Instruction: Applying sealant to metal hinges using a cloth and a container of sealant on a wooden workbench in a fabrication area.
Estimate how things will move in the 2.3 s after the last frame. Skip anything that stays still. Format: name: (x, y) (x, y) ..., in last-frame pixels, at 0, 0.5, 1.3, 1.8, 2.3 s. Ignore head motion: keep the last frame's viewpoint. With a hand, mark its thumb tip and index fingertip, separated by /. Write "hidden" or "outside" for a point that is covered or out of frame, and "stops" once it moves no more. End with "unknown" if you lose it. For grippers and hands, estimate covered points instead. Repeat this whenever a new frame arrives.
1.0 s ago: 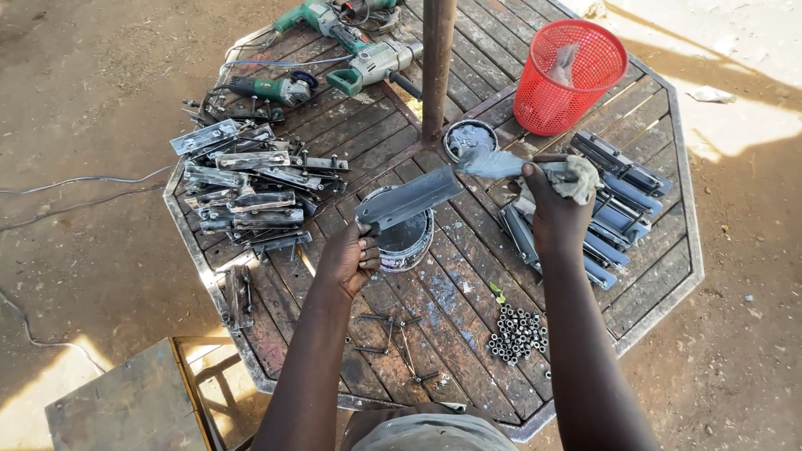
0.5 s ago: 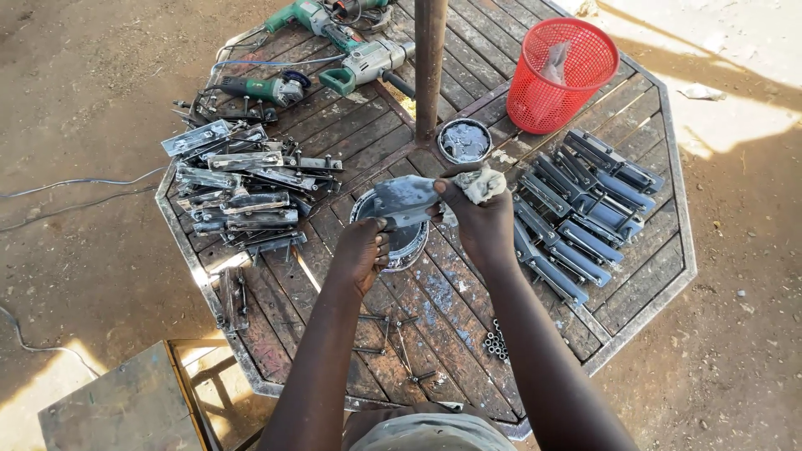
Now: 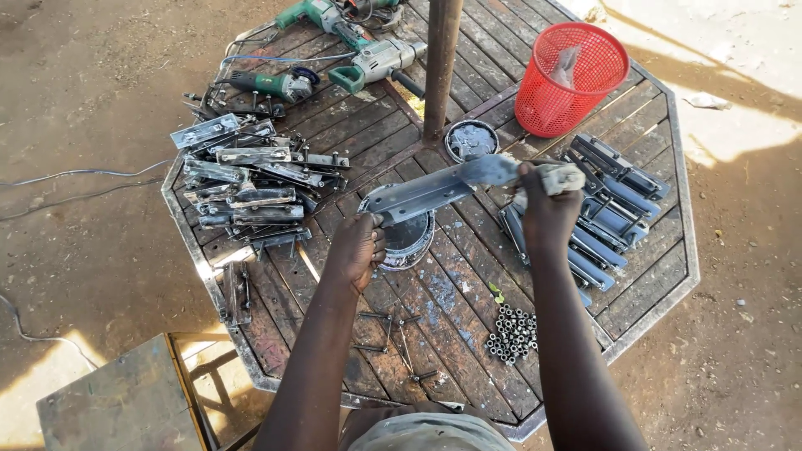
grey metal hinge plate: (417, 197) (430, 198) (426, 196) (391, 218) (403, 203)
sealant-coated brush: (494, 170) (507, 168) (494, 166) (416, 205) (507, 181)
crumpled whitish cloth: (560, 178) (579, 180) (574, 184) (481, 196) (578, 194)
left hand: (382, 221)/(377, 224) (390, 220)/(380, 227) (388, 218)/(380, 224) (395, 219)/(394, 222) (366, 225)/(368, 228)
right hand: (523, 167)/(529, 165) (539, 170)/(546, 168) (541, 169)/(539, 166) (440, 197)/(442, 188) (550, 179)/(551, 184)

